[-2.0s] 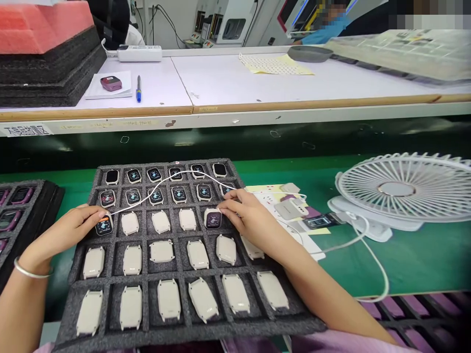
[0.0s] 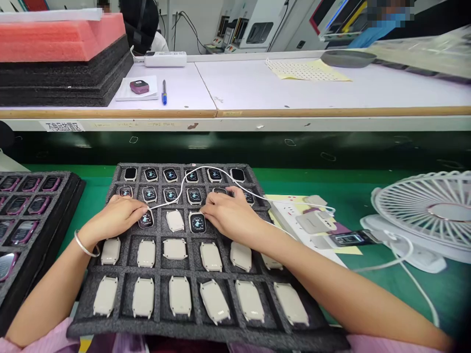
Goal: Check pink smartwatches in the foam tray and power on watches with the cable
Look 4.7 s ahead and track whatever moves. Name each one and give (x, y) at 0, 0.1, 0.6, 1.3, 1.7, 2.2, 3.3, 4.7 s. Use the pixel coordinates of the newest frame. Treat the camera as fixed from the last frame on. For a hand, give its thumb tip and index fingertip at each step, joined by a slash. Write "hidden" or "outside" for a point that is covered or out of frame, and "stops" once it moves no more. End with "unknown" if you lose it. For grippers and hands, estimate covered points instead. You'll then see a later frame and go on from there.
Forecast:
white charging cable: (185, 177) (184, 178) (185, 177) (187, 172) (168, 208) (175, 205) (176, 201) (183, 199)
second white charging cable: (283, 230) (282, 231) (286, 232) (274, 227) (269, 233) (279, 253) (270, 244) (278, 251)
left hand: (148, 208)/(142, 220) (149, 207)/(143, 222) (147, 208)/(147, 220) (138, 198)/(140, 202) (108, 254)/(110, 256) (110, 254)/(115, 245) (114, 239)/(119, 247) (146, 261)/(144, 262)
right hand: (207, 210)/(206, 220) (207, 210)/(207, 220) (210, 206)/(208, 214) (183, 210)/(182, 218) (182, 214)/(179, 217) (181, 213)/(178, 216) (183, 213)/(184, 220) (182, 215)/(182, 222)

